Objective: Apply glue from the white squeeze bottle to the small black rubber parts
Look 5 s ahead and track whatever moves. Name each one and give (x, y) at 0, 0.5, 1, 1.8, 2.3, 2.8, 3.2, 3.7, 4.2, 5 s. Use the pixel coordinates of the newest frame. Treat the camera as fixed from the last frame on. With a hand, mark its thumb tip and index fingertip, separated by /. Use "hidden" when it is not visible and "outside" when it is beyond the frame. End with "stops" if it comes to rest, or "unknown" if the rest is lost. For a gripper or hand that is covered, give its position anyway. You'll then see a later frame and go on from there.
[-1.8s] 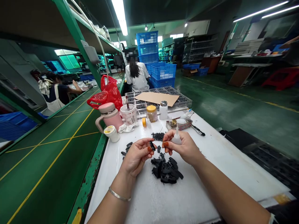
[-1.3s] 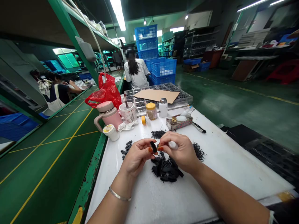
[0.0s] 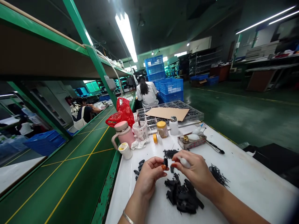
white squeeze glue bottle: (185, 162) (188, 149) (193, 150) (191, 152) (190, 152) (190, 152) (191, 152) (196, 144) (179, 169) (186, 160)
small black rubber part: (166, 162) (165, 161) (167, 163) (170, 165) (170, 166) (169, 165) (169, 165) (168, 164) (169, 171) (173, 165)
left hand: (167, 166)/(164, 163) (167, 164)/(165, 162) (170, 167)/(168, 164) (170, 169)/(169, 166) (170, 168)/(170, 166) (170, 169)/(170, 166) (170, 168)/(170, 166) (169, 168)/(166, 164) (170, 171)/(168, 169) (166, 165)/(160, 152)
right hand: (174, 162)/(174, 163) (186, 147)/(184, 141) (186, 152)/(188, 149) (185, 154)/(187, 153) (185, 153)/(186, 154) (185, 153)/(186, 154) (186, 153)/(187, 153) (190, 147)/(194, 140) (169, 166)/(173, 174) (173, 159)/(177, 165)

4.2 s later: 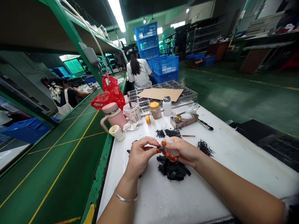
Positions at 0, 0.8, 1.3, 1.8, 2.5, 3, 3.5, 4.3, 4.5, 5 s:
white squeeze glue bottle: (171, 146) (178, 137) (190, 128) (188, 128) (180, 137) (176, 140) (176, 142) (172, 146) (172, 143) (177, 140)
small black rubber part: (161, 148) (165, 143) (176, 131) (175, 131) (167, 141) (164, 145) (163, 147) (163, 148) (163, 149) (171, 153)
left hand: (162, 149)/(160, 147) (158, 143)/(152, 132) (152, 135)/(153, 134) (156, 136)/(159, 137) (159, 140)/(156, 137) (159, 143)/(157, 139) (159, 142)/(157, 140) (160, 144)/(159, 143) (160, 144)/(158, 144) (149, 138)/(148, 135)
right hand: (161, 144)/(164, 151) (165, 137)/(169, 143) (177, 127)/(179, 134) (175, 127)/(177, 133) (167, 139)/(171, 145) (164, 142)/(168, 148) (163, 145)/(167, 149) (165, 148)/(169, 152) (164, 146)/(168, 152) (170, 149)/(175, 152)

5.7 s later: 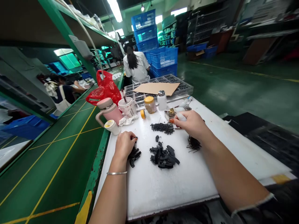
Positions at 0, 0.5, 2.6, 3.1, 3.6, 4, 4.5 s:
white squeeze glue bottle: (181, 117) (190, 132) hidden hidden (170, 131) (165, 140) (167, 139)
small black rubber part: hidden (138, 131) hidden hidden (148, 136) (156, 146) (155, 143)
left hand: (135, 138)/(136, 138) (139, 132)/(137, 128) unknown
right hand: (171, 119)/(176, 124) (191, 141)/(189, 137) unknown

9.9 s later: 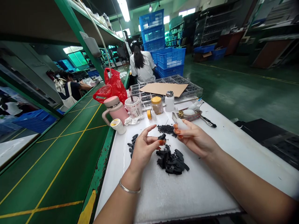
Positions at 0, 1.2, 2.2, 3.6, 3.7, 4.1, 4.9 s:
white squeeze glue bottle: (182, 126) (177, 135) (177, 136) (188, 125) (188, 125) (187, 126) (183, 137)
small black rubber part: (162, 137) (165, 136) (166, 137) (176, 127) (176, 127) (176, 127) (167, 138)
left hand: (163, 140)/(156, 126) (164, 139)/(165, 142) (166, 141)/(165, 142) (157, 130)/(159, 130) (157, 130)/(159, 130) (158, 130)/(159, 131) (161, 139)/(159, 137)
right hand: (176, 132)/(178, 122) (164, 137)/(167, 140) (164, 139)/(165, 138) (176, 127)/(176, 127) (176, 126)/(176, 127) (175, 128)/(175, 128) (169, 139)/(170, 142)

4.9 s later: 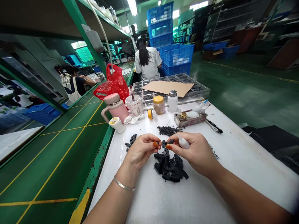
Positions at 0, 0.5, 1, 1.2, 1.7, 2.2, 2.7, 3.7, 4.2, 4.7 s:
white squeeze glue bottle: (184, 143) (183, 144) (182, 147) (182, 148) (180, 147) (180, 148) (180, 146) (182, 141) (181, 146) (177, 151)
left hand: (159, 144)/(158, 141) (161, 145)/(159, 142) (161, 146)/(159, 142) (162, 145)/(160, 143) (163, 147)/(161, 144) (164, 148)/(161, 144) (165, 149)/(162, 146) (162, 144)/(157, 143) (163, 146)/(160, 144) (165, 147)/(160, 145)

